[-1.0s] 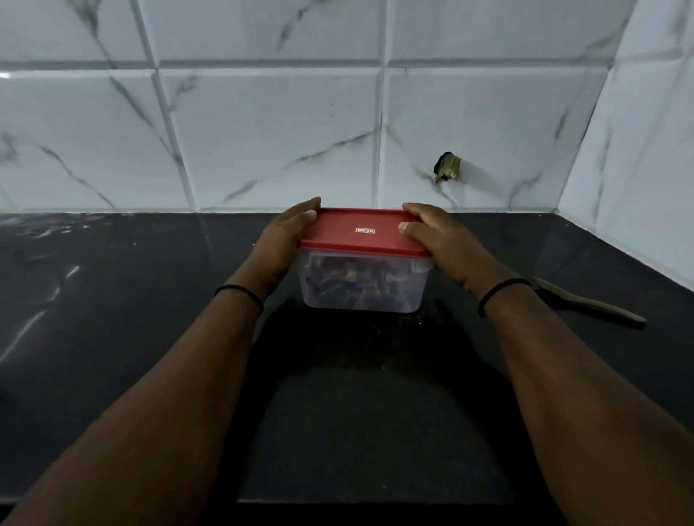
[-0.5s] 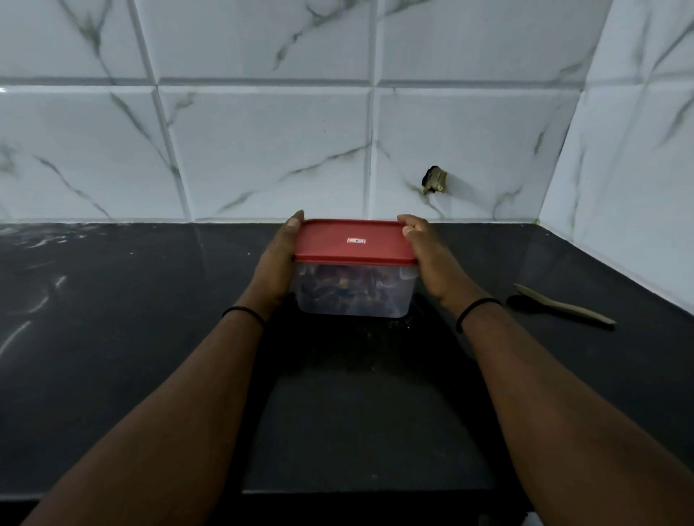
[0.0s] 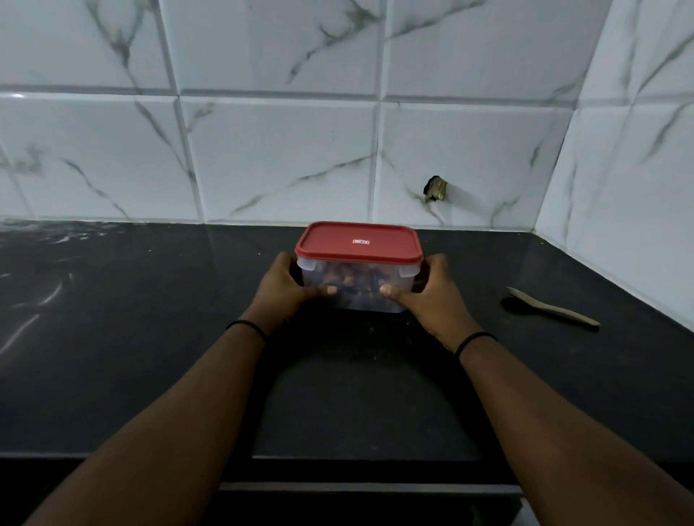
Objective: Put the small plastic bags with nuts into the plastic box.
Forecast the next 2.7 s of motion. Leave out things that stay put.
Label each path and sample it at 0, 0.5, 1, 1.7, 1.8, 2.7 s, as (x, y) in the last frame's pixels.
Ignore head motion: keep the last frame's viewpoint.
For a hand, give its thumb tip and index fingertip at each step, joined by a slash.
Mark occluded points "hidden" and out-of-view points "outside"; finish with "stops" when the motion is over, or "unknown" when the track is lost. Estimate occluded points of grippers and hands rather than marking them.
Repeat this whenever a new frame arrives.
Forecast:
clear plastic box with red lid: (359, 267) (361, 229) (359, 222) stops
wooden spoon: (553, 309) (553, 309) (553, 309) (551, 308) (550, 310) (364, 258)
left hand: (334, 291)/(307, 266) (340, 245)/(329, 240) (339, 238)/(310, 223) (477, 287)/(468, 272) (471, 286)/(465, 270) (341, 255)/(340, 259)
right hand: (381, 289)/(413, 267) (378, 241)/(396, 234) (378, 235)/(405, 228) (553, 303)/(551, 296) (557, 307)/(548, 305) (377, 260)/(374, 257)

